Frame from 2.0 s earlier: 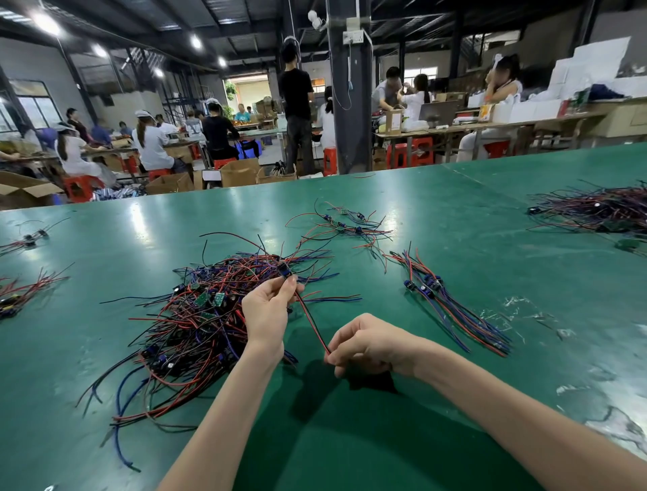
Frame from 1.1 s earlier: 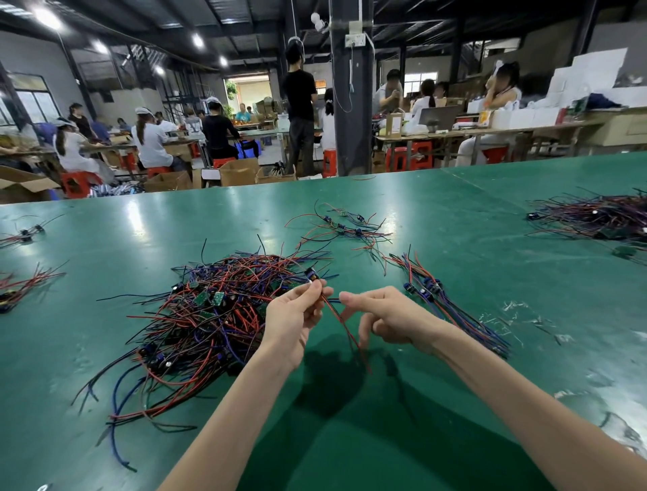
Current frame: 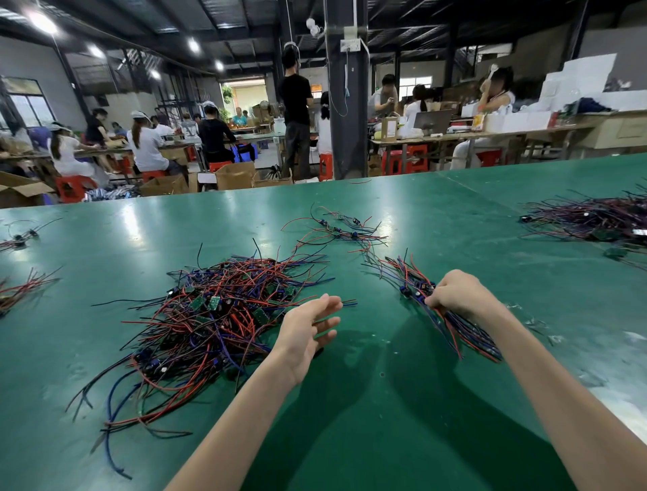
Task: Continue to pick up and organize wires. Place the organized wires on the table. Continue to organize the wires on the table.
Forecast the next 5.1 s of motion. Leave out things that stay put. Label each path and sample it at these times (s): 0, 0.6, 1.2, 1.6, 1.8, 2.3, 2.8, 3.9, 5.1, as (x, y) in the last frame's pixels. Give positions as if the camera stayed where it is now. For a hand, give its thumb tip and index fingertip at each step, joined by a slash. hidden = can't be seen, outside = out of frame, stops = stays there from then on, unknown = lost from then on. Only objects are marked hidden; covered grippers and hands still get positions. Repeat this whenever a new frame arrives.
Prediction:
small circuit module with red, black and blue wires: (214, 303) (214, 303) (214, 303) (215, 300) (215, 299) (216, 296) (222, 271) (348, 302) (354, 309)
left hand: (327, 297)/(341, 300) (319, 318)/(318, 306) (267, 312)/(278, 284) (239, 298)/(228, 290) (218, 293)/(209, 292) (220, 296)/(209, 292) (220, 279)/(217, 262) (334, 313)/(349, 284) (333, 300)/(341, 316)
right hand: (432, 306)/(440, 310) (391, 292)/(392, 291) (358, 321)/(356, 320) (357, 321)/(356, 321) (357, 321)/(356, 321) (357, 320)/(355, 322) (357, 321)/(355, 321) (352, 313)/(337, 301) (344, 300)/(344, 300)

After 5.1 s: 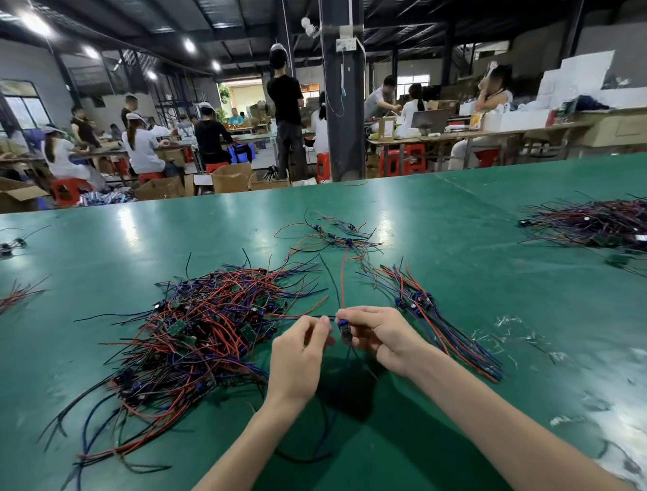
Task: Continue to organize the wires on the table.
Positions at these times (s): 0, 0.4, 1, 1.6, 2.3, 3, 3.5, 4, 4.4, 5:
small circuit module with red, black and blue wires: (345, 328) (338, 341) (338, 340) (344, 352) (336, 359) (337, 361) (342, 363) stops
left hand: (323, 317)/(332, 334) (334, 320)/(340, 321) (335, 317)/(338, 318) (341, 327)/(335, 329) (326, 313)/(319, 320) (297, 292)/(295, 308) (286, 290)/(288, 304) (287, 291)/(290, 305) (282, 288)/(282, 304) (278, 286)/(280, 299)
right hand: (336, 317)/(336, 317) (328, 331)/(327, 331) (330, 329)/(330, 337) (339, 344)/(344, 348) (331, 350)/(340, 358) (327, 351)/(333, 362) (333, 352)/(336, 362) stops

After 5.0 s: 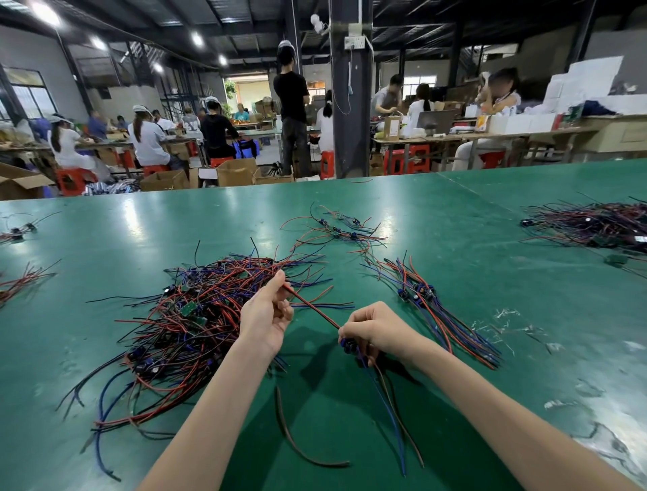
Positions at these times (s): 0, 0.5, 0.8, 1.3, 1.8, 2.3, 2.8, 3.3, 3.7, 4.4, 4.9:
small circuit module with red, black and blue wires: (349, 345) (348, 346) (347, 349) (344, 355) (345, 357) (345, 358) (350, 317) (354, 307) (351, 307) (336, 300) (330, 297)
left hand: (287, 272)/(288, 284) (287, 274)/(287, 286) (286, 278)/(284, 288) (286, 273)/(286, 293) (292, 275)/(290, 293) (291, 272)/(291, 290) (337, 296)/(340, 305) (356, 316)/(358, 313) (358, 320)/(357, 315) (347, 308)/(351, 310) (341, 302)/(340, 305)
right hand: (341, 336)/(342, 344) (339, 335)/(344, 345) (337, 337)/(343, 346) (331, 345)/(336, 355) (334, 348)/(342, 359) (335, 349)/(340, 359) (345, 304)/(344, 312) (347, 293)/(343, 300) (347, 295)/(341, 299) (343, 301)/(346, 308) (337, 320)/(335, 327)

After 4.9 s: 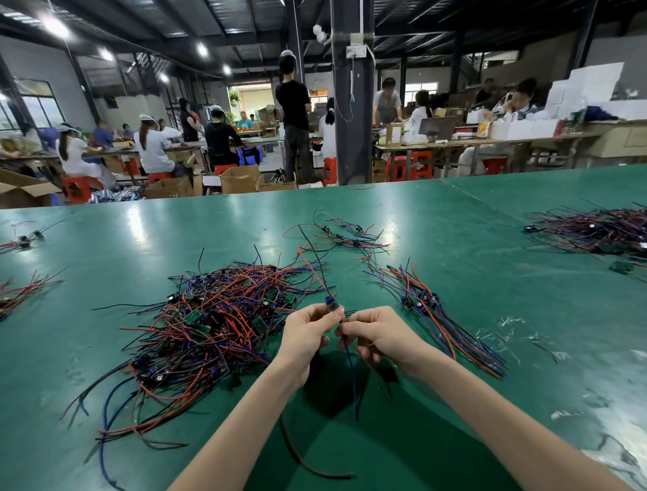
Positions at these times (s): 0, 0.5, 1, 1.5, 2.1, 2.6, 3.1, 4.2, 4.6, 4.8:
small circuit module with red, black and blue wires: (333, 305) (332, 305) (323, 298) (334, 302) (332, 303) (333, 305) (330, 302) (303, 297) (296, 293) (295, 292)
left hand: (344, 310)/(343, 312) (344, 312)/(343, 312) (334, 303)/(337, 308) (346, 310)/(343, 311) (347, 312)/(345, 313) (344, 317)/(344, 314) (339, 313)/(339, 310) (315, 303)/(312, 305) (309, 297)/(305, 301) (307, 297)/(301, 300)
right hand: (340, 328)/(338, 335) (342, 330)/(335, 334) (351, 360)/(331, 342) (336, 328)/(331, 337) (339, 326)/(331, 341) (339, 331)/(335, 351) (335, 330)/(328, 346) (318, 358)/(312, 365) (322, 358)/(317, 367) (325, 361)/(318, 367)

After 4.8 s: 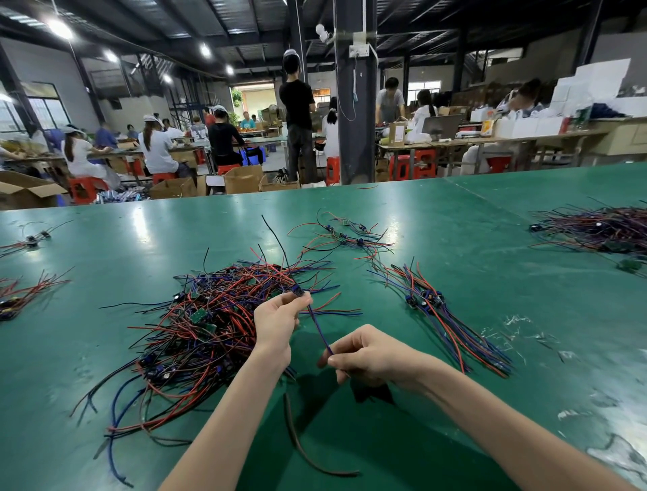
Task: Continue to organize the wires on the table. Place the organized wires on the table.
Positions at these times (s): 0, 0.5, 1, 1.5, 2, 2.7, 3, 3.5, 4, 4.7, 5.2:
small circuit module with red, black and blue wires: (299, 292) (292, 289) (289, 286) (327, 302) (346, 305) (430, 308) hidden hidden hidden hidden hidden
left hand: (312, 297)/(306, 299) (304, 293)/(300, 292) (299, 289)/(296, 289) (338, 310)/(336, 309) (352, 316)/(353, 314) (340, 311)/(350, 312) (328, 308)/(339, 308) (308, 295)/(323, 294) (300, 297)/(314, 297) (326, 313)/(330, 319) (336, 321)/(334, 324)
right hand: (330, 361)/(323, 366) (332, 364)/(323, 369) (342, 364)/(330, 368) (341, 310)/(346, 330) (353, 323)/(358, 327) (435, 314)/(442, 313) (419, 296)/(424, 279) (327, 348)/(348, 352) (349, 365)/(353, 358) (328, 262)/(337, 257) (264, 297)/(265, 294)

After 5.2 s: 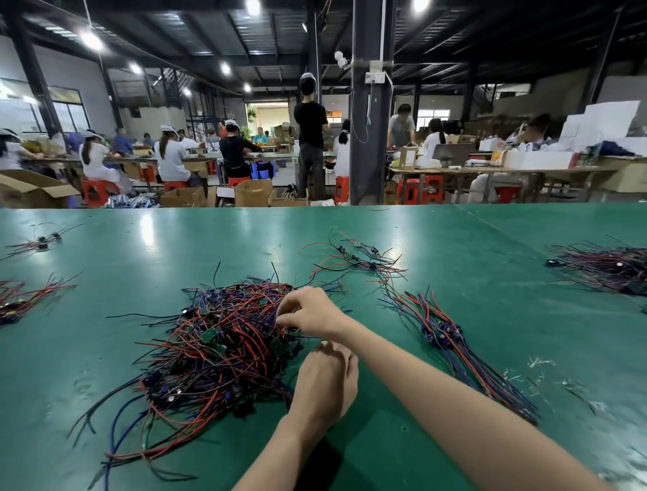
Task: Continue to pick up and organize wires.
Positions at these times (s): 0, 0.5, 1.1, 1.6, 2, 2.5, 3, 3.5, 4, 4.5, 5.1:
small circuit module with red, black and blue wires: (280, 320) (376, 275) (356, 348) (360, 372) (366, 381) (364, 383) (370, 391) (374, 393) (375, 383) (386, 372) (385, 385)
left hand: (352, 350)/(349, 353) (340, 339)/(344, 341) (347, 328)/(358, 337) (353, 337)/(354, 338) (351, 334)/(353, 346) (344, 334)/(351, 343) (357, 340)/(364, 343) (351, 337)/(358, 338) (356, 335)/(356, 335) (367, 325)/(362, 327) (354, 324)/(351, 328)
right hand: (278, 319)/(279, 316) (374, 264)/(370, 272) (354, 349)/(351, 350) (350, 359)/(351, 368) (349, 364)/(351, 376) (350, 361)/(348, 376) (354, 366)/(357, 378) (357, 371)/(363, 382) (361, 366)/(365, 376) (374, 356)/(375, 365) (370, 368)/(373, 379)

